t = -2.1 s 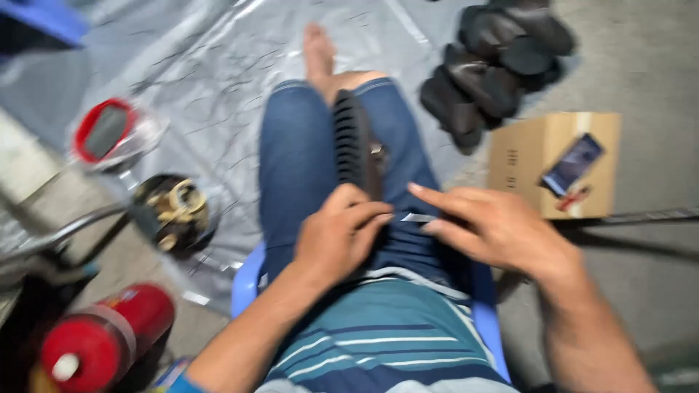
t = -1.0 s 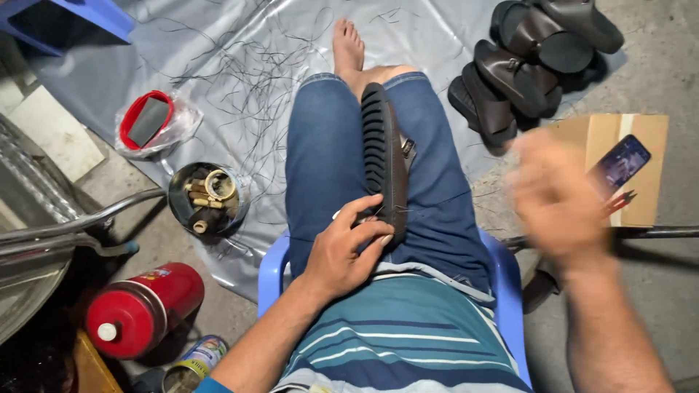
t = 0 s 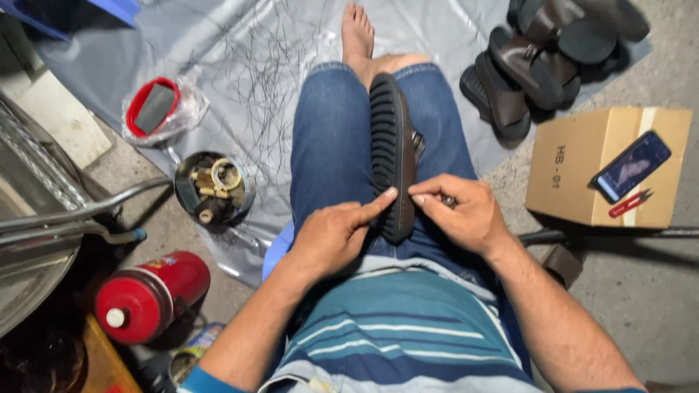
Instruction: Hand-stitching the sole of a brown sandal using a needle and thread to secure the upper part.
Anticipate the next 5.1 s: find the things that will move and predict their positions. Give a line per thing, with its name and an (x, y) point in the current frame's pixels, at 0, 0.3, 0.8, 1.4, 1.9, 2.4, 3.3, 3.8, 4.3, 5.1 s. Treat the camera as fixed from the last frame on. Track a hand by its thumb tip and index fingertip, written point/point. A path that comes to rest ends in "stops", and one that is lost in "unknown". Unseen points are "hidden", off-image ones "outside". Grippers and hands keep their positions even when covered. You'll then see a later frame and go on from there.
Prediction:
brown sandal with black sole: (393, 155) (392, 158) (389, 150) (387, 151) (384, 142) (384, 158) (384, 157) (383, 155) (384, 144) (383, 157)
stitching awl needle: (442, 199) (474, 176) (407, 197) (410, 198) (401, 194) (394, 209) (395, 201) (458, 173) (436, 196) (437, 191)
black stitching thread: (402, 194) (327, 195) (390, 199) (388, 202) (383, 197) (362, 223) (367, 196) (421, 186) (409, 196) (395, 207)
left hand: (368, 221)/(393, 197) (250, 175)/(267, 197) (395, 223)/(388, 194) (394, 221)/(390, 200) (390, 218)/(388, 200) (342, 240)/(345, 235) (357, 209)/(362, 174) (373, 212)/(397, 189) (401, 199)/(406, 196) (374, 233)/(382, 207)
right hand: (419, 198)/(413, 188) (461, 205)/(435, 182) (437, 204)/(413, 195) (434, 207)/(407, 196) (413, 198)/(401, 192) (415, 217)/(405, 213) (413, 211)/(399, 204) (494, 203)/(463, 169) (419, 197)/(409, 190) (592, 129)/(571, 107)

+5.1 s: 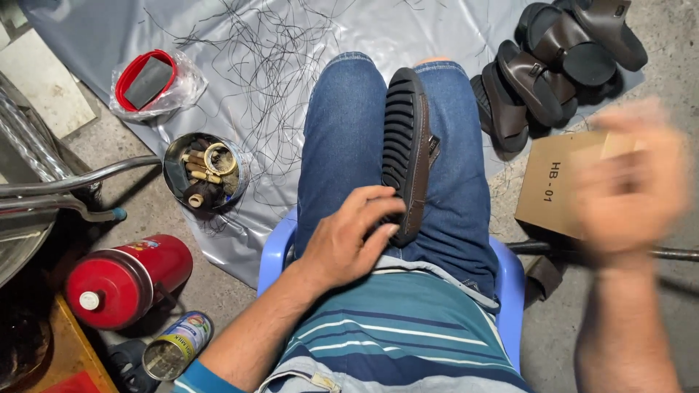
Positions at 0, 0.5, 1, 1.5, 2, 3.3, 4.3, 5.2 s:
brown sandal with black sole: (406, 153) (408, 151) (411, 156) (410, 156) (408, 148) (408, 151) (411, 150) (418, 161)
stitching awl needle: (458, 193) (458, 190) (469, 198) (422, 195) (421, 196) (415, 194) (427, 194) (441, 201)
black stitching thread: (413, 205) (424, 194) (402, 191) (396, 196) (402, 198) (397, 201) (418, 189) (422, 209)
left hand: (391, 229)/(400, 204) (379, 331)/(403, 329) (377, 219)/(393, 191) (394, 220)/(395, 191) (408, 220)/(401, 195) (391, 221)/(399, 209) (383, 209)/(426, 176) (413, 220)/(415, 213)
right hand: (620, 144)/(598, 120) (430, 179)/(426, 177) (442, 201)/(436, 189) (453, 211)/(422, 192) (456, 205)/(422, 189) (430, 202)/(421, 194) (444, 214)/(427, 198) (440, 203)/(441, 205)

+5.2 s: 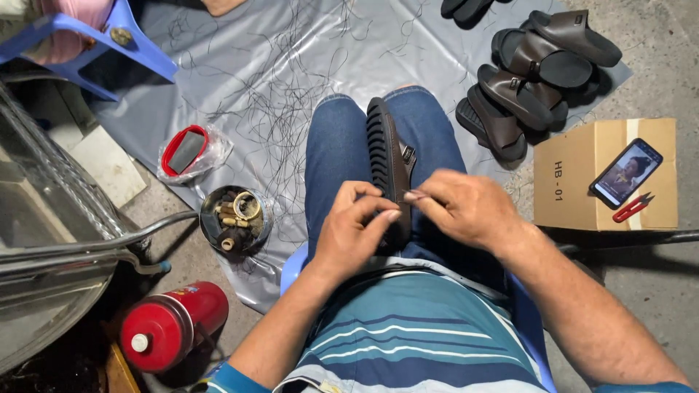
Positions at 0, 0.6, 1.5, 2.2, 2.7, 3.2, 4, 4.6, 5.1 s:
brown sandal with black sole: (389, 164) (388, 169) (386, 168) (383, 160) (381, 160) (379, 156) (383, 159) (383, 147) (394, 157)
stitching awl needle: (416, 195) (422, 197) (430, 200) (402, 187) (404, 189) (396, 188) (396, 185) (440, 166) (408, 190)
black stitching thread: (401, 204) (401, 199) (393, 192) (384, 192) (386, 195) (383, 190) (376, 183) (424, 176) (396, 188)
left hand: (394, 214)/(395, 208) (376, 222)/(376, 185) (373, 210)/(387, 187) (396, 212)/(386, 190) (393, 209)/(390, 193) (392, 210)/(387, 193) (371, 193)/(372, 173) (410, 204)/(404, 163) (388, 188)/(393, 183)
right hand: (414, 196)/(418, 199) (480, 161)/(473, 133) (408, 199)/(406, 195) (428, 193)/(409, 187) (427, 200)/(404, 189) (407, 194)/(399, 186) (411, 194)/(404, 188) (477, 191)/(441, 163) (403, 196)/(428, 206)

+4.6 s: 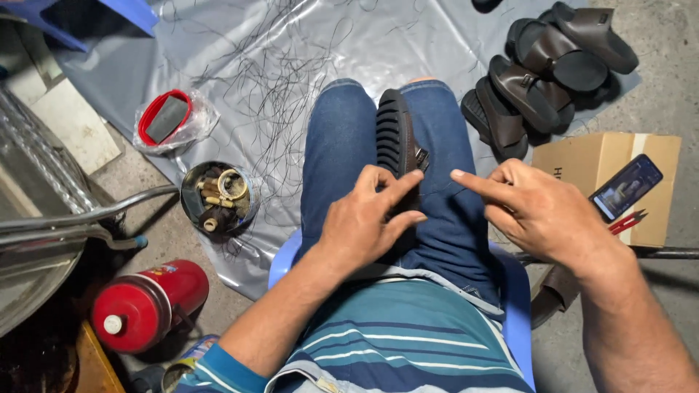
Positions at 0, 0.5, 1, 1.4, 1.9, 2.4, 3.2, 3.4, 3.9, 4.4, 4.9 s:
brown sandal with black sole: (398, 153) (408, 165) (402, 169) (399, 170) (399, 168) (399, 171) (396, 162) stops
stitching awl needle: (454, 178) (422, 208) (433, 202) (440, 197) (451, 195) (418, 190) (412, 190) (412, 190) (413, 189) (416, 188) (408, 188)
black stitching thread: (438, 188) (408, 201) (413, 211) (406, 200) (405, 191) (329, 189) (393, 195) (392, 195) (395, 195) (381, 203) (390, 186)
left hand: (421, 219)/(417, 173) (397, 198)/(403, 192) (395, 222)/(401, 215) (376, 223)/(381, 210) (390, 216)/(397, 190) (274, 179)/(269, 171) (401, 214)/(393, 192) (401, 213)/(394, 192) (403, 216)/(399, 198) (363, 217)/(368, 210) (386, 195)/(385, 181)
right hand: (492, 209)/(457, 176) (418, 214)/(442, 226) (551, 135)/(535, 133) (427, 192)/(423, 187) (423, 187)/(418, 185) (451, 201)/(429, 189) (445, 200)/(419, 190) (444, 199)/(415, 189) (433, 196)/(415, 189) (430, 199)/(420, 186) (422, 203)/(412, 184)

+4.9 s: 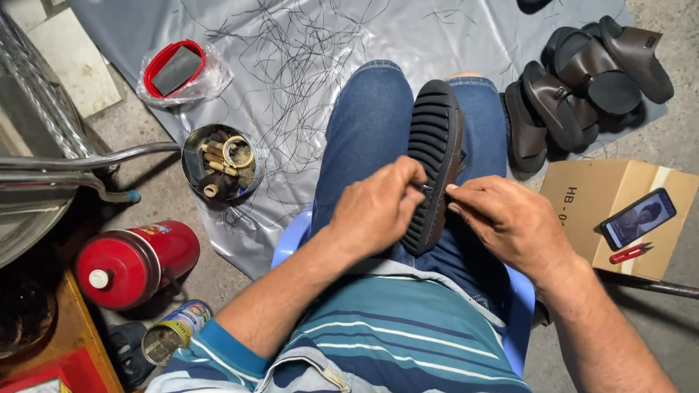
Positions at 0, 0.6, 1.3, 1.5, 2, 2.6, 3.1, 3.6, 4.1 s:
brown sandal with black sole: (434, 162) (439, 142) (438, 159) (436, 164) (439, 172) (436, 171) (434, 170) (437, 158) (436, 155)
stitching awl needle: (442, 191) (490, 183) (453, 207) (460, 204) (481, 195) (491, 200) (450, 190) stops
black stitching thread: (423, 186) (475, 191) (441, 212) (452, 204) (450, 193) (440, 187) (411, 191) (427, 186) (432, 190)
left hand: (417, 194)/(418, 179) (457, 206)/(466, 185) (432, 224)/(437, 216) (426, 226)/(432, 219) (418, 242)/(431, 246) (413, 208)/(434, 185) (395, 186)/(394, 160) (435, 210)/(430, 182) (436, 212)/(437, 193)
right hand: (454, 209)/(448, 188) (525, 218)/(492, 181) (453, 217)/(459, 214) (655, 135)/(659, 142) (458, 186)/(454, 182) (466, 195)/(461, 187) (480, 201)/(461, 189) (481, 202)/(455, 185) (471, 196)/(454, 187)

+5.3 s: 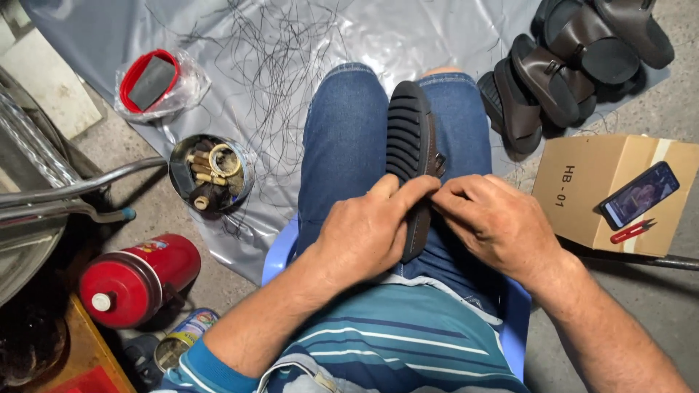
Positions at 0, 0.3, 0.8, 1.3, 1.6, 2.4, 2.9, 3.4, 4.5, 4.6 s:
brown sandal with black sole: (413, 158) (412, 155) (424, 155) (432, 170) (424, 179) (414, 172) (411, 181) (410, 167) (404, 157) (404, 156)
stitching awl needle: (436, 194) (480, 172) (476, 190) (472, 209) (471, 203) (469, 187) (447, 193) (427, 187) (420, 186) (420, 183)
black stitching thread: (428, 192) (458, 187) (436, 198) (431, 217) (436, 215) (420, 188) (338, 185) (404, 191) stops
left hand: (414, 221)/(433, 181) (430, 221)/(435, 172) (425, 195)/(434, 190) (415, 223)/(421, 214) (400, 220)/(400, 190) (404, 217)/(407, 183) (267, 157)/(259, 161) (412, 213)/(408, 191) stops
right hand: (444, 210)/(434, 197) (515, 209)/(485, 169) (442, 206)/(435, 199) (444, 219)/(441, 219) (593, 151)/(586, 120) (440, 182)/(435, 176) (477, 217)/(452, 191) (463, 201)/(430, 182) (439, 191)/(424, 187) (434, 188)/(420, 182)

